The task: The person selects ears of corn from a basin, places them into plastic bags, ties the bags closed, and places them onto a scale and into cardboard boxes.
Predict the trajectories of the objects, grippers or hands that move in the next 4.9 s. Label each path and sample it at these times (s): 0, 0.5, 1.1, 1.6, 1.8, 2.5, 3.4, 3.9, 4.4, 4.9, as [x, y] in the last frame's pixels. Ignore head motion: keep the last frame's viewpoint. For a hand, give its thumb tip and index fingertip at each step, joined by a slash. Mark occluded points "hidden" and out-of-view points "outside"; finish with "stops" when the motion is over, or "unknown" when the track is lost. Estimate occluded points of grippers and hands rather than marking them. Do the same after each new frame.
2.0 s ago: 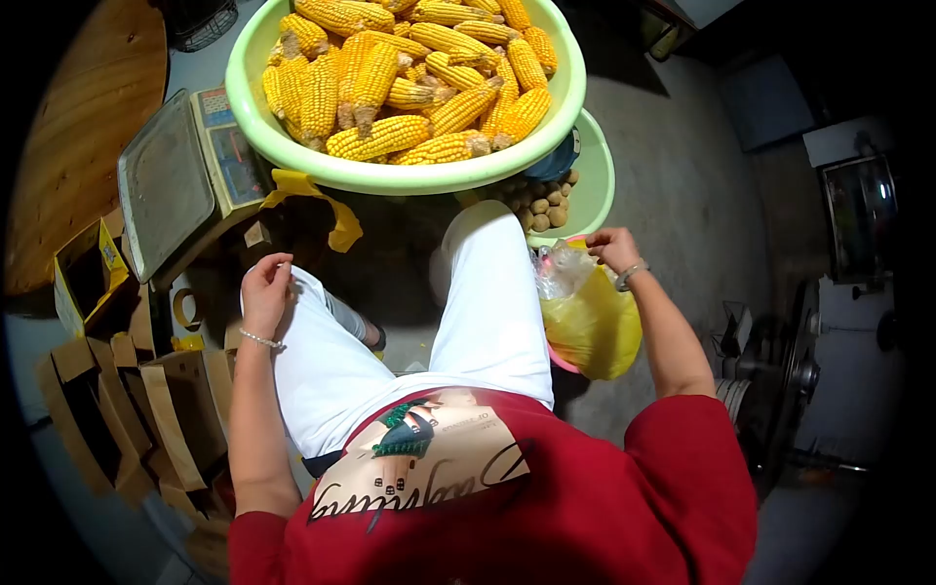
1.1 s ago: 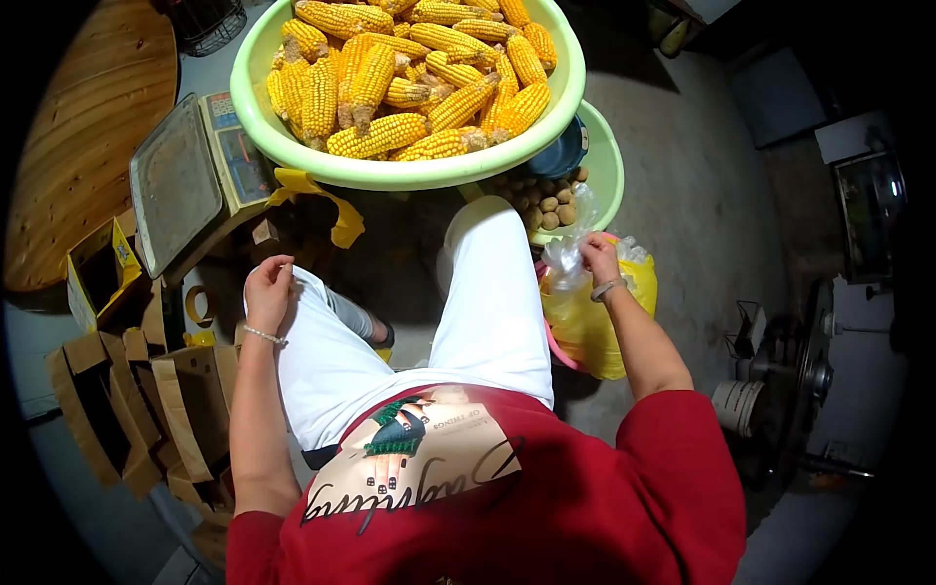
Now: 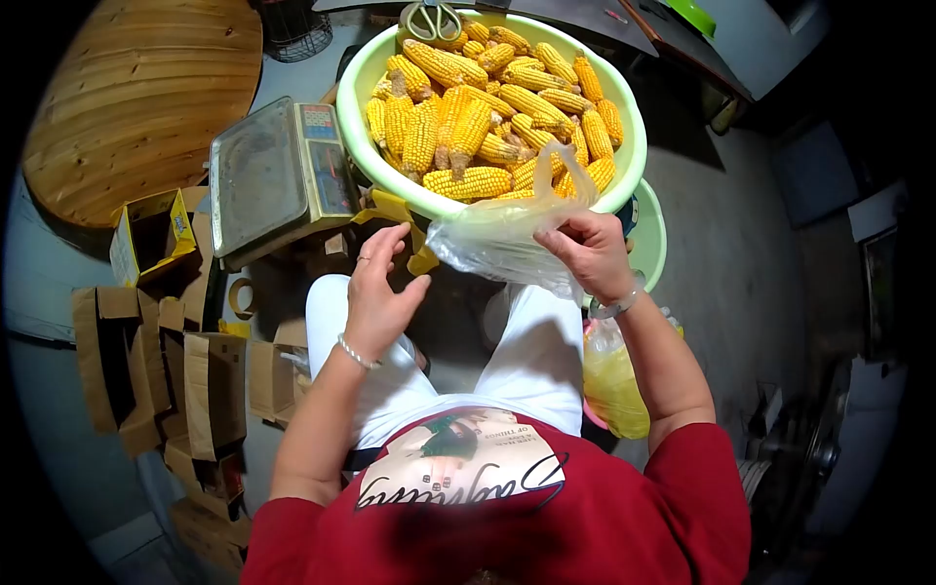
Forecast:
clear plastic bag: [505, 241] [438, 270] [458, 245] [471, 201] [475, 190] [488, 195] stops
left hand: [426, 282]/[405, 228] [388, 223]/[394, 223] [422, 285]/[413, 255] [422, 230]/[409, 212] [410, 199]/[404, 191] [429, 186]/[438, 200] [440, 195]/[441, 200] [443, 203]/[444, 207] stops
right hand: [537, 239]/[537, 235] [501, 279]/[496, 266] [534, 245]/[529, 184] [574, 198]/[550, 151] [565, 187]/[541, 154] [554, 204]/[546, 191] [574, 148]/[566, 136] [564, 157]/[540, 140] [484, 131]/[464, 124] [478, 133]/[454, 124]

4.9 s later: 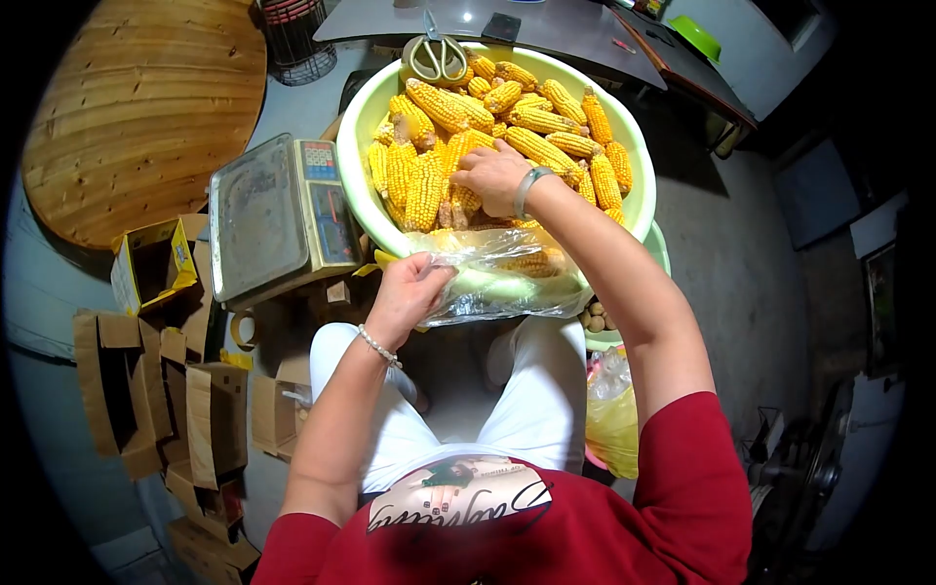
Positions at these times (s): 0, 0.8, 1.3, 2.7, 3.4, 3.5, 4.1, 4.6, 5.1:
clear plastic bag: [497, 275] [482, 276] [490, 265] [505, 247] [517, 267] [513, 273] [426, 239] [221, 186] [243, 190]
ear of yellow corn: [424, 192] [412, 202] [507, 159] [483, 254] [503, 288] [507, 295] [436, 294] [234, 214] [250, 199]
left hand: [453, 271]/[454, 276] [443, 264]/[441, 271] [440, 238]/[447, 240] [443, 227]/[442, 226] [507, 210]/[519, 176] [524, 223]/[529, 175] [425, 108]/[443, 119] [187, 114]/[198, 113] [220, 148]/[223, 152]
right hand: [485, 191]/[460, 180] [418, 195]/[408, 196] [527, 175]/[474, 118] [589, 263]/[594, 259] [559, 198]/[550, 191] [553, 207]/[544, 200] [577, 211]/[573, 205] [563, 246]/[559, 240] [560, 247]/[556, 240]

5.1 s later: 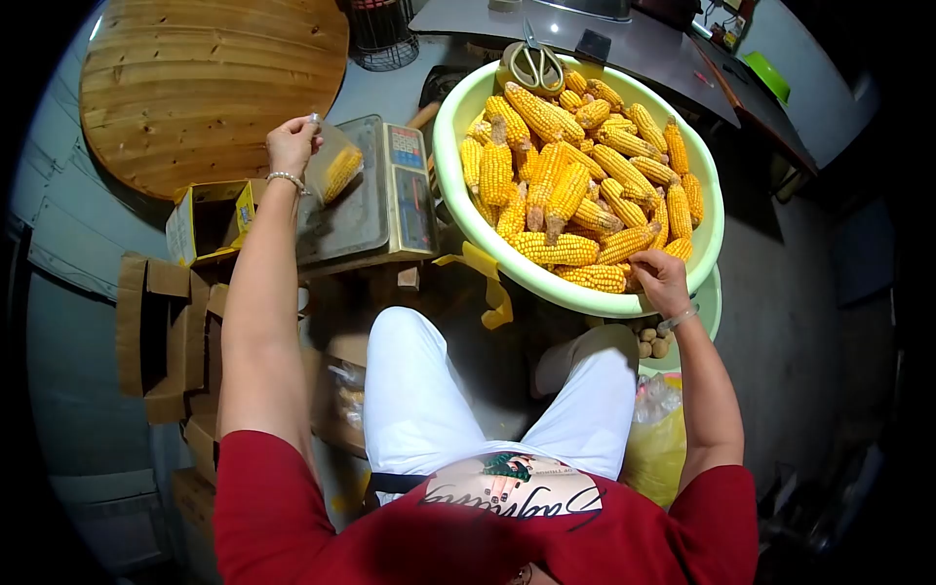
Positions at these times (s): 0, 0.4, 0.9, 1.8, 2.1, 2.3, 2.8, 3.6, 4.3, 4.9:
clear plastic bag: [335, 161] [355, 188] [349, 198] [336, 169] [333, 178] [333, 178] [333, 178] [333, 178] [333, 178] [337, 172]
ear of yellow corn: [341, 171] [364, 200] [360, 219] [353, 178] stops
left hand: [316, 117]/[318, 121] [350, 194]/[352, 189] [347, 228]/[348, 202] [345, 200]/[337, 181] [349, 218]/[349, 196] [394, 265]/[395, 256] [470, 350]/[465, 343] [468, 350]/[465, 342] [367, 237]/[361, 229] [338, 193]/[326, 187]

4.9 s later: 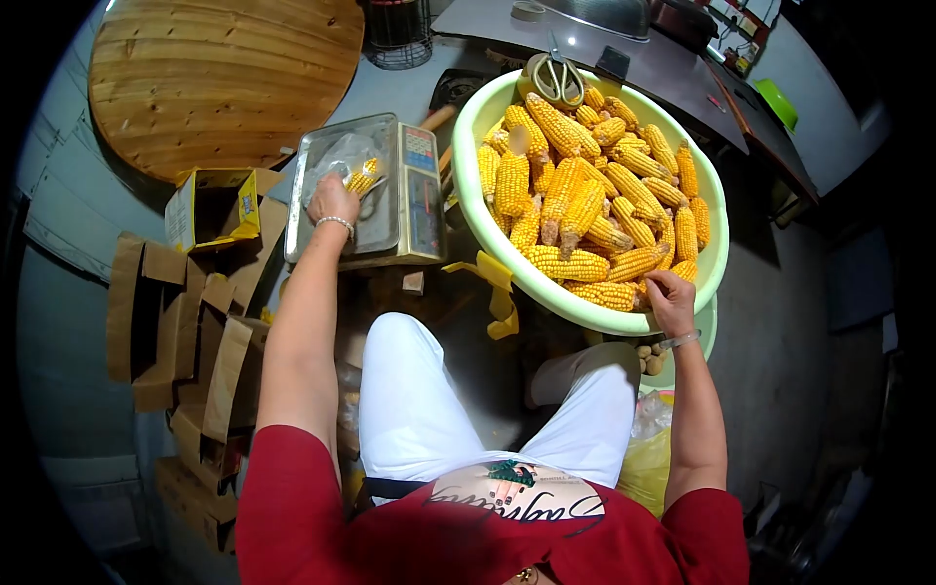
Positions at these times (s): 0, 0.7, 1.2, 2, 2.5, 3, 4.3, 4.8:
clear plastic bag: [351, 168] [341, 182] [347, 157] [634, 253] [649, 290] [624, 278] [618, 285] [611, 284]
ear of yellow corn: [363, 177] [338, 195] [345, 174] [620, 279] [638, 305] [614, 296] stops
left hand: [350, 190]/[338, 183] [387, 157]/[379, 175] [352, 100]/[343, 115] [672, 166]/[668, 182] [701, 233]/[697, 245] [660, 226]/[643, 211] [602, 257]/[610, 241] [614, 255]/[625, 249]
right hand: [649, 283]/[649, 278] [650, 282]/[650, 278] [651, 282]/[651, 278] [655, 281]/[656, 276] [647, 279]/[650, 242] [658, 237]/[642, 232] [658, 252]/[639, 253] [625, 252]/[633, 246]

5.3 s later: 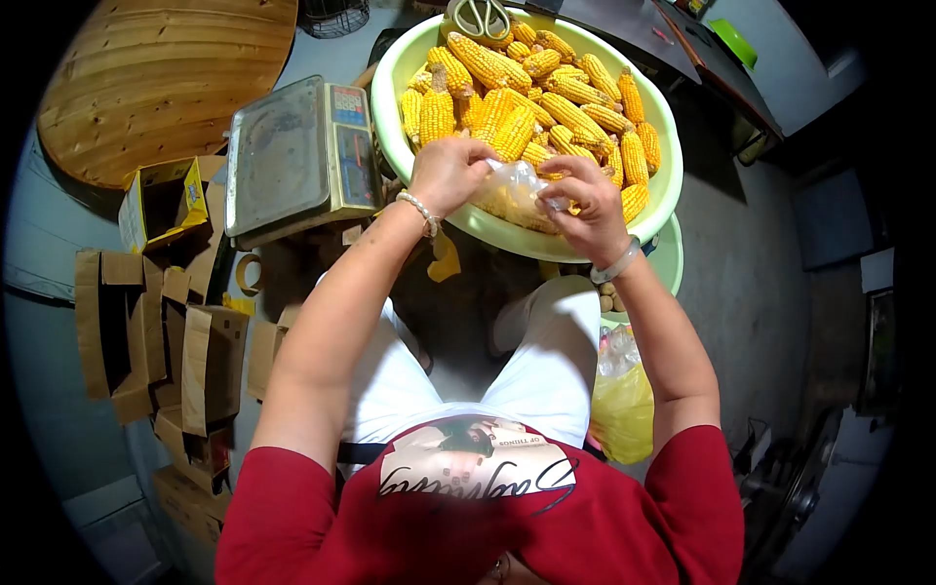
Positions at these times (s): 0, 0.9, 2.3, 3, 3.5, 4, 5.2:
clear plastic bag: [516, 197] [536, 192] [252, 355] [287, 352] [293, 346] [310, 352] [310, 356]
ear of yellow corn: [524, 214] [532, 211] [261, 356] [293, 351] [298, 343] [315, 350] [312, 352]
left hand: [484, 164]/[490, 159] [537, 173]/[539, 170] [236, 342]/[237, 343] [279, 348]/[279, 349] [284, 342]/[284, 344] [300, 355]/[300, 356] [323, 393]/[323, 386]
right hand: [549, 202]/[549, 191] [582, 143]/[564, 149] [546, 195]/[541, 198] stops

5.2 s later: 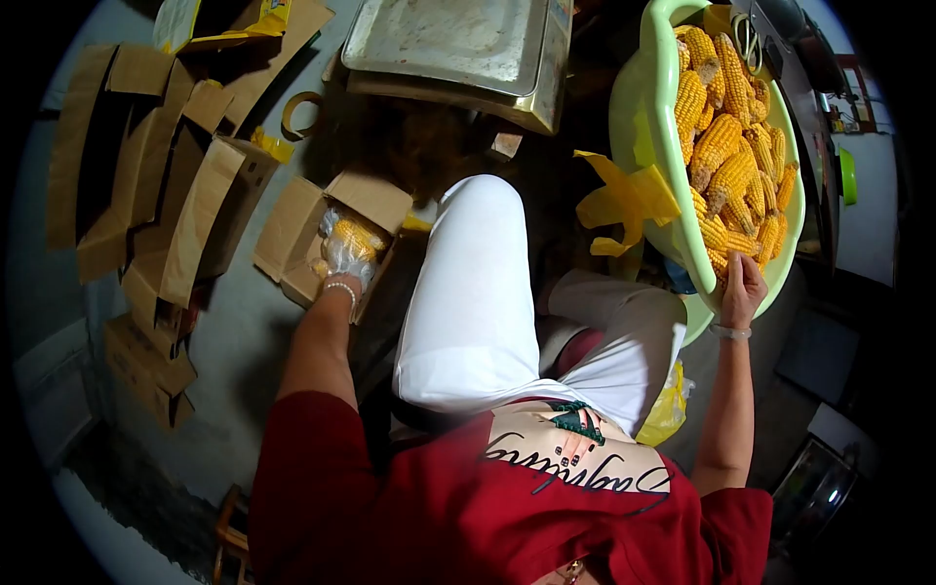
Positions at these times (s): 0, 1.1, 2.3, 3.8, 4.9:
clear plastic bag: hidden [683, 390] [660, 380] [650, 317] [670, 349]
left hand: [353, 292]/[353, 281] [540, 211]/[545, 208] [560, 279]/[555, 267] [652, 298]/[654, 306] [671, 351]/[712, 326]
right hand: [735, 255]/[731, 251] [744, 367]/[741, 364] [676, 392]/[673, 392] [752, 395]/[769, 387] [713, 356]/[708, 354]

